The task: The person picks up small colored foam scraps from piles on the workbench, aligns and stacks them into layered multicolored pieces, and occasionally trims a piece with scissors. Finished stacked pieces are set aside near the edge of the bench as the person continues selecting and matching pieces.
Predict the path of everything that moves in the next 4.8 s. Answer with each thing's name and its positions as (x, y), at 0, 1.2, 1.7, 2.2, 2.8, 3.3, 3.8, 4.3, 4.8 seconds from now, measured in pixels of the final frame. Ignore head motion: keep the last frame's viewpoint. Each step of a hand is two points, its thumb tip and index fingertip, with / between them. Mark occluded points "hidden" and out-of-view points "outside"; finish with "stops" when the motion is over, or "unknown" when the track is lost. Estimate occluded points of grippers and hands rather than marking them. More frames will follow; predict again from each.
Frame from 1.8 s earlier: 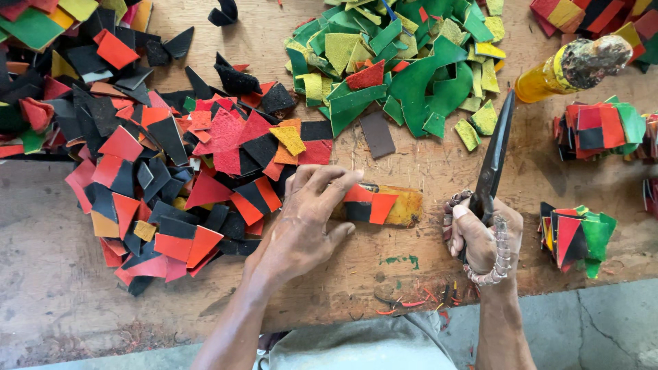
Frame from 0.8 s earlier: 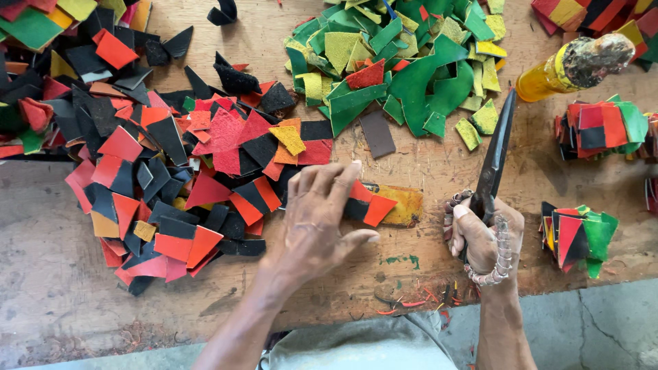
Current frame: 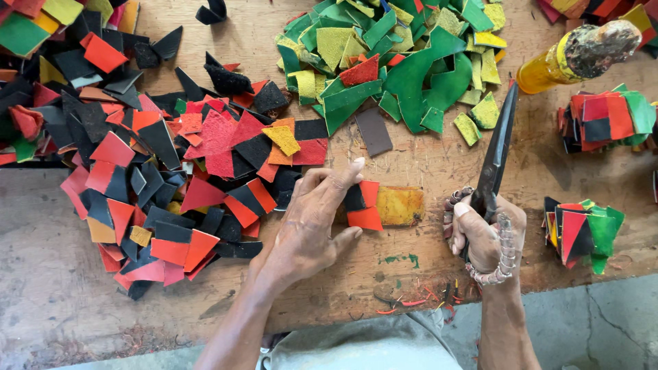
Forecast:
red and black patchwork foam piece: (363, 205) (364, 206) (364, 206) (365, 206) (355, 194) (351, 182) (366, 205) stops
left hand: (356, 234)/(359, 154) (332, 189)/(339, 168) (353, 215)/(352, 178) (358, 216)/(356, 182) (347, 205)/(332, 168) (337, 191)/(331, 156) (358, 213)/(364, 185) (362, 233)/(359, 162) (353, 237)/(349, 152)
right hand: (463, 204)/(460, 218) (462, 204)/(458, 215) (461, 204)/(458, 216) (461, 203)/(458, 211) (455, 202)/(453, 210) (458, 200)/(456, 204) (457, 204)/(455, 210) (457, 209)/(455, 216) (459, 212)/(458, 221)

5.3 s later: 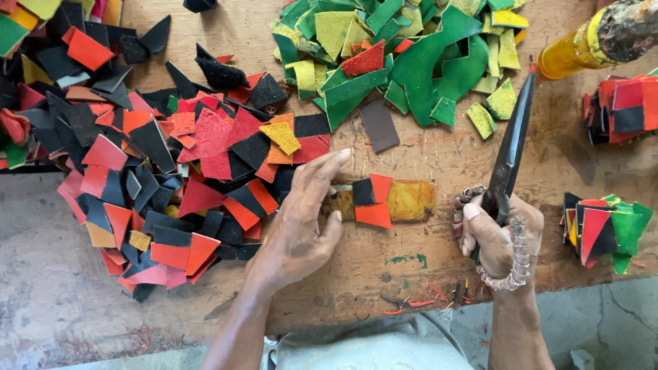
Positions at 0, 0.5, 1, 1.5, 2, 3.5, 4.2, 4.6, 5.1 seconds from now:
large black scissors with wrapped handles: (499, 193) (494, 192) (495, 191) (494, 192) (496, 193) (482, 200) (423, 218) (406, 212) (403, 208)
red and black patchwork foam piece: (372, 200) (379, 200) (365, 206) (375, 207) (375, 222) (388, 241) (353, 158) (365, 146) (370, 141)
left hand: (335, 217)/(343, 149) (374, 213)/(363, 161) (368, 237)/(359, 156) (371, 230)/(371, 173) (368, 242)/(374, 177) (374, 243)/(383, 231) (369, 185)/(366, 150) (381, 163)/(376, 132) (384, 158)/(380, 124)
right hand: (473, 205)/(470, 218) (470, 205)/(467, 213) (469, 204)/(468, 211) (469, 203)/(466, 209) (470, 203)/(466, 206) (456, 205)/(457, 212) (399, 252)/(400, 239) (382, 243)/(390, 234) (379, 228)/(388, 232)

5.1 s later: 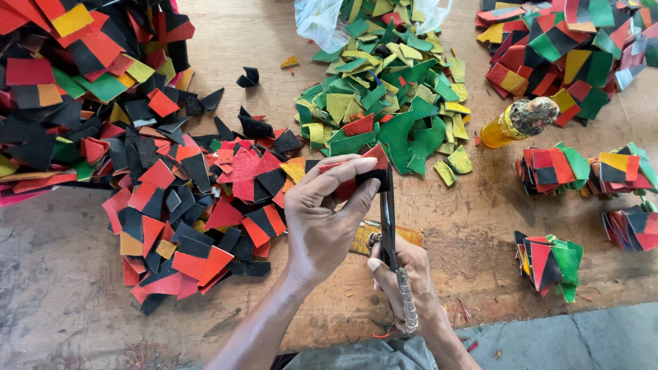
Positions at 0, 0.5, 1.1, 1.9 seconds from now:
large black scissors with wrapped handles: (389, 243) (391, 243) (396, 234) (423, 225)
red and black patchwork foam piece: (365, 172) (369, 171) (376, 186) (378, 211)
left hand: (374, 186)/(371, 161) (378, 187)/(378, 162) (386, 202)/(386, 175) (386, 220)/(386, 198)
right hand: (369, 259)/(376, 264) (376, 254)/(377, 265) (375, 249)/(379, 258) (405, 237)/(407, 245)

